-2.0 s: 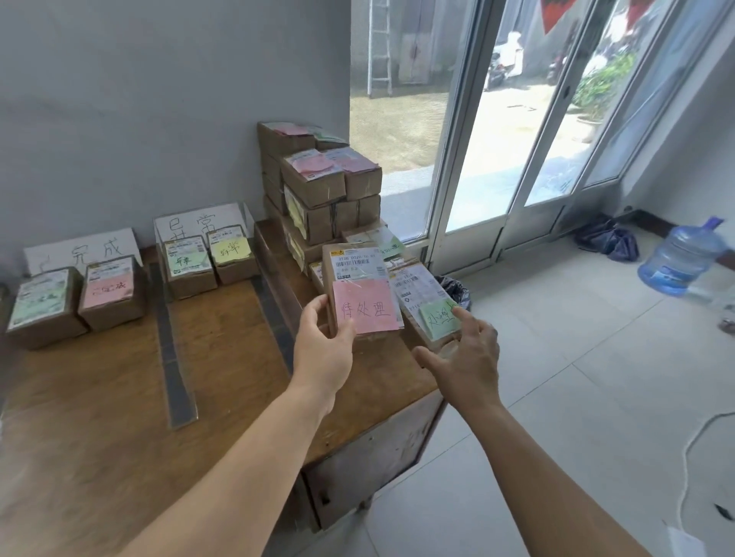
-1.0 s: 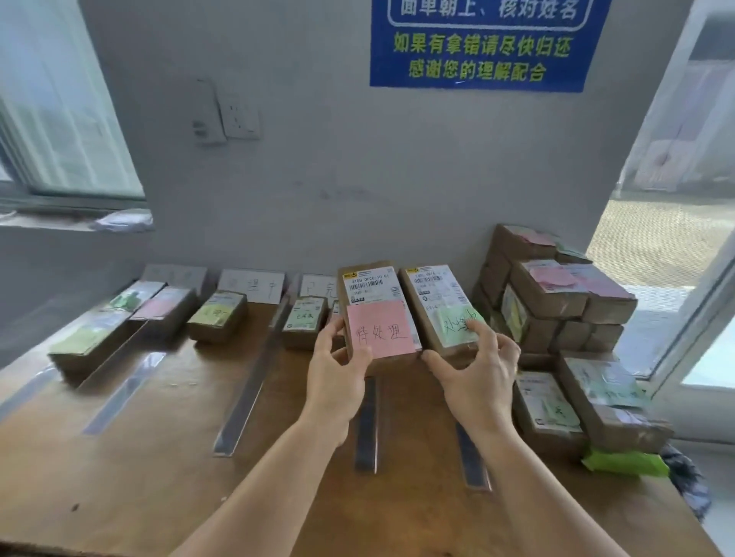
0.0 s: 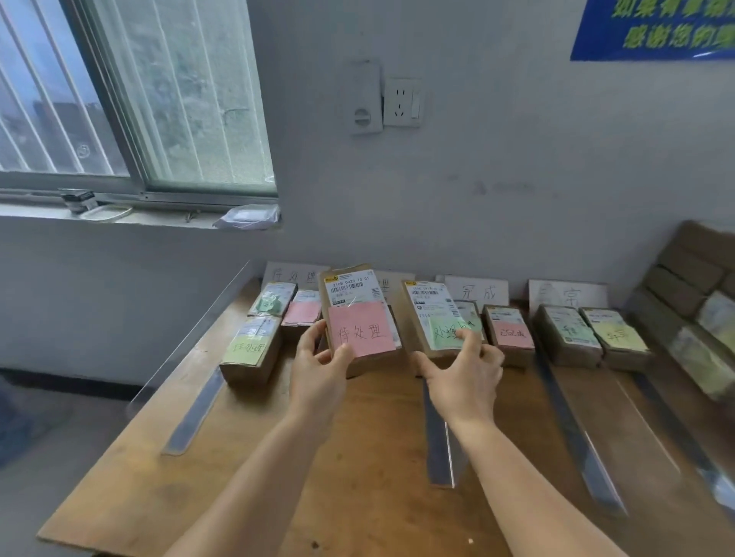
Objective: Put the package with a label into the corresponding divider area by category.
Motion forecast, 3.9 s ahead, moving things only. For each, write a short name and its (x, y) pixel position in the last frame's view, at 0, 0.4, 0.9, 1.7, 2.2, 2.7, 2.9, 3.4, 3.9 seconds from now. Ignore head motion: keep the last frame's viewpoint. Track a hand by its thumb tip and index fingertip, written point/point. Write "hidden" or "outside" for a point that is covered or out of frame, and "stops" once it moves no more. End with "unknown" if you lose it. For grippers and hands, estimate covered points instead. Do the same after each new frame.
cardboard box with pink 待处理 note: (357, 318) (324, 299) (326, 281) (299, 298) (281, 351) (285, 347) stops
cardboard box with green 处理中 note: (436, 320) (410, 324) (412, 319) (407, 323) stops
left hand: (352, 344)/(330, 318) (318, 321)/(305, 299) (320, 297)/(307, 279) (289, 316)/(281, 308) (267, 357)/(263, 356) (255, 370)/(260, 350) (255, 371)/(261, 355) (259, 367)/(265, 333) (338, 402)/(348, 351)
right hand: (416, 353)/(458, 328) (388, 344)/(426, 330) (388, 331)/(420, 321) (288, 325)/(308, 292) (281, 364)/(281, 352) (288, 358)/(289, 353) (293, 359)/(293, 352) (274, 363)/(288, 319) (358, 415)/(390, 363)

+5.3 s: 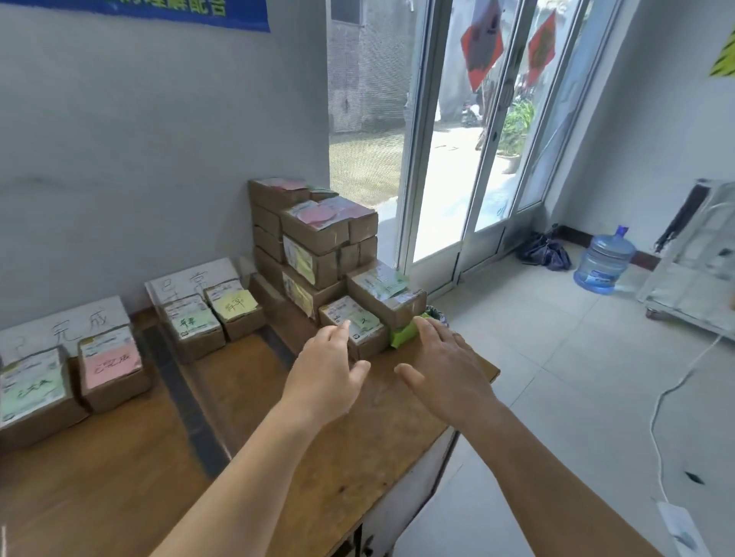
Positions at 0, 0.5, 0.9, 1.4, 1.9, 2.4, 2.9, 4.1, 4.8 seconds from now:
cardboard box with green 已完成 note: (353, 324) (353, 324) (353, 324) (353, 324) (347, 323) (352, 312) (335, 283) (63, 482) (49, 458)
large taped box with green 待处理 note: (386, 293) (386, 293) (386, 293) (386, 293) (388, 287) (390, 279) (379, 248) (127, 351) (95, 329)
left hand: (368, 355)/(345, 312) (382, 332)/(367, 303) (375, 334)/(356, 316) (377, 326)/(338, 326) (382, 323)/(336, 330) (388, 316)/(338, 317) (383, 295)/(317, 289) (119, 490)/(6, 522) (94, 463)/outside
right hand: (394, 360)/(416, 308) (399, 316)/(419, 278) (390, 314)/(389, 281) (393, 311)/(404, 278) (391, 308)/(407, 282) (399, 302)/(413, 273) (392, 288)/(413, 247) (114, 429)/(166, 341) (77, 381)/(124, 316)

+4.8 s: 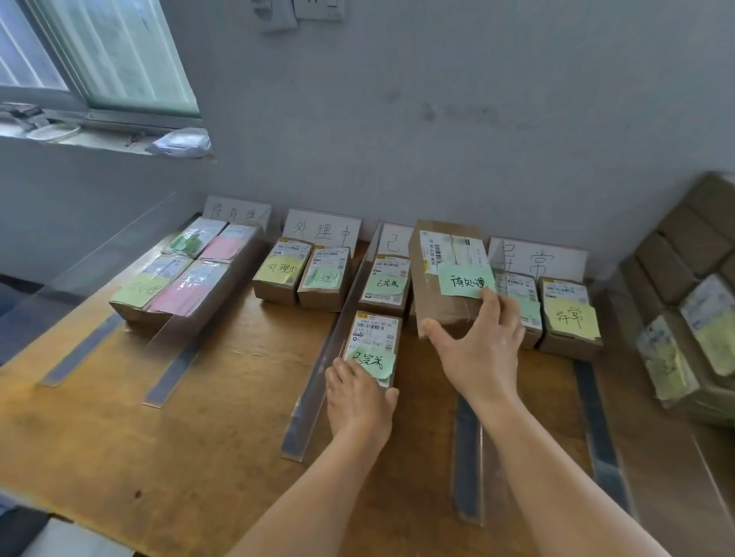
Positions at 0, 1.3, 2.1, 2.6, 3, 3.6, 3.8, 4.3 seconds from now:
large taped box with green 待处理 note: (452, 276) (47, 328) (98, 347) (94, 355) stops
left hand: (392, 380)/(342, 348) outside (35, 390)/(50, 371) (50, 377)/(59, 343) (99, 389)/(110, 329) outside/(309, 458) outside/(427, 533) outside
right hand: (425, 320)/(486, 284) (1, 382)/(38, 333) (46, 399)/(80, 365) (38, 394)/(72, 335) (101, 401)/(142, 335) outside/(397, 503) outside outside

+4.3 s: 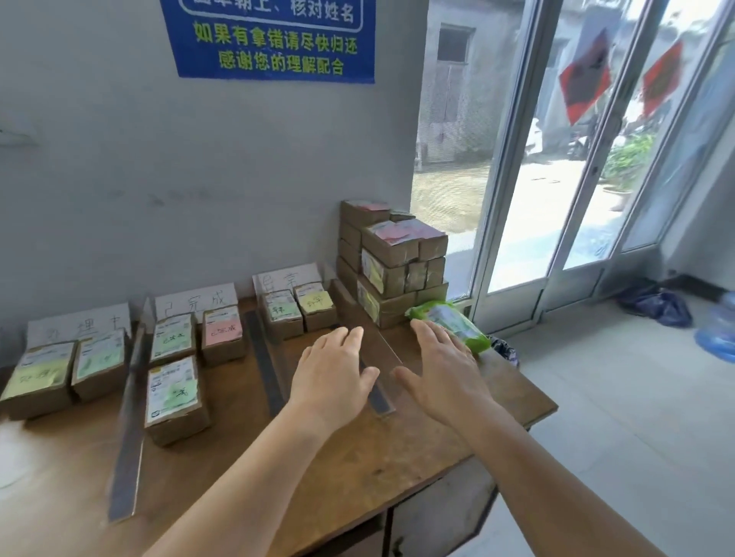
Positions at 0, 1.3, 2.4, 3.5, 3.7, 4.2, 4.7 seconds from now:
cardboard box with curled pink 待处理 note: (389, 242) (396, 235) (346, 237) outside outside outside outside
cardboard box with pink 处理中 note: (424, 238) (425, 233) (379, 230) (107, 364) (36, 375) (26, 422) (17, 436)
left hand: (378, 358)/(360, 315) (399, 233)/(371, 233) (353, 245)/(320, 243) outside outside outside outside
right hand: (391, 361)/(413, 310) (433, 235)/(448, 224) (395, 231)/(399, 230) (134, 357)/(142, 347) (63, 366)/(75, 349) (44, 408)/(66, 393) (30, 434)/(61, 421)

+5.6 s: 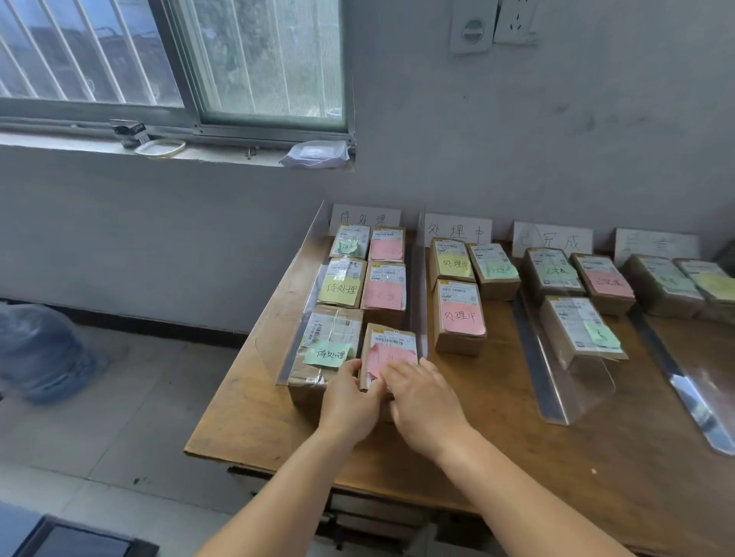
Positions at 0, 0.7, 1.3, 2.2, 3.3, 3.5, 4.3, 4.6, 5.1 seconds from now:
left hand: (384, 374)/(363, 359) (343, 390)/(345, 358) (372, 371)/(370, 316) outside outside outside outside outside outside
right hand: (386, 388)/(376, 367) (382, 364)/(374, 357) (392, 377)/(403, 316) outside outside outside outside outside outside

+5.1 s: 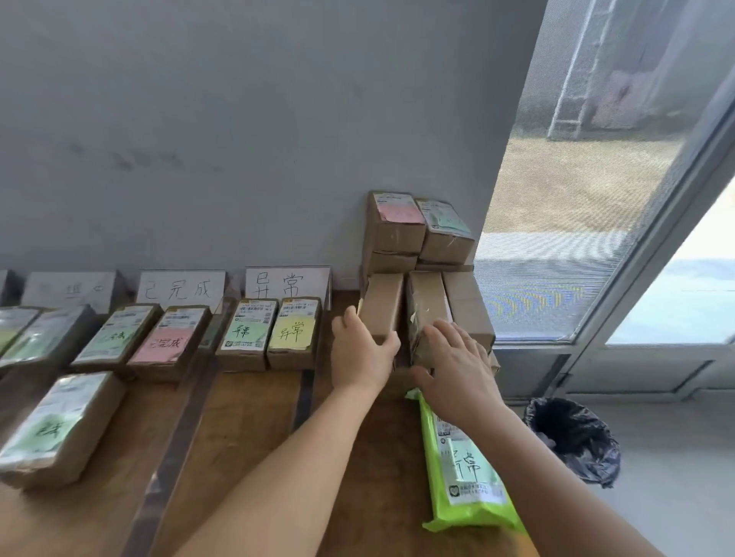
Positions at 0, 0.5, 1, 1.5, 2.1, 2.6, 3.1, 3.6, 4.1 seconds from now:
cardboard box with yellow 异常 note: (381, 308) (365, 314) (365, 344) (382, 419) (408, 449) (387, 452) (399, 459) (314, 412) (177, 388)
bright green plastic mailer: (465, 465) (465, 465) (465, 465) (465, 465) (465, 465) (463, 460) (474, 468) (407, 422) (240, 407)
left hand: (391, 327)/(350, 303) (361, 381)/(329, 326) (318, 435)/(325, 382) (357, 494)/(369, 438) (390, 497)/(366, 457) (383, 472)/(351, 445) (388, 489)/(365, 453) (287, 477)/(257, 421) (113, 432)/(98, 399)
right hand: (412, 362)/(420, 330) (361, 331)/(360, 327) (355, 393)/(387, 365) (373, 478)/(405, 450) (440, 503)/(440, 482) (484, 479)/(501, 453) (478, 514)/(499, 481) (408, 487)/(448, 420) (251, 436)/(298, 372)

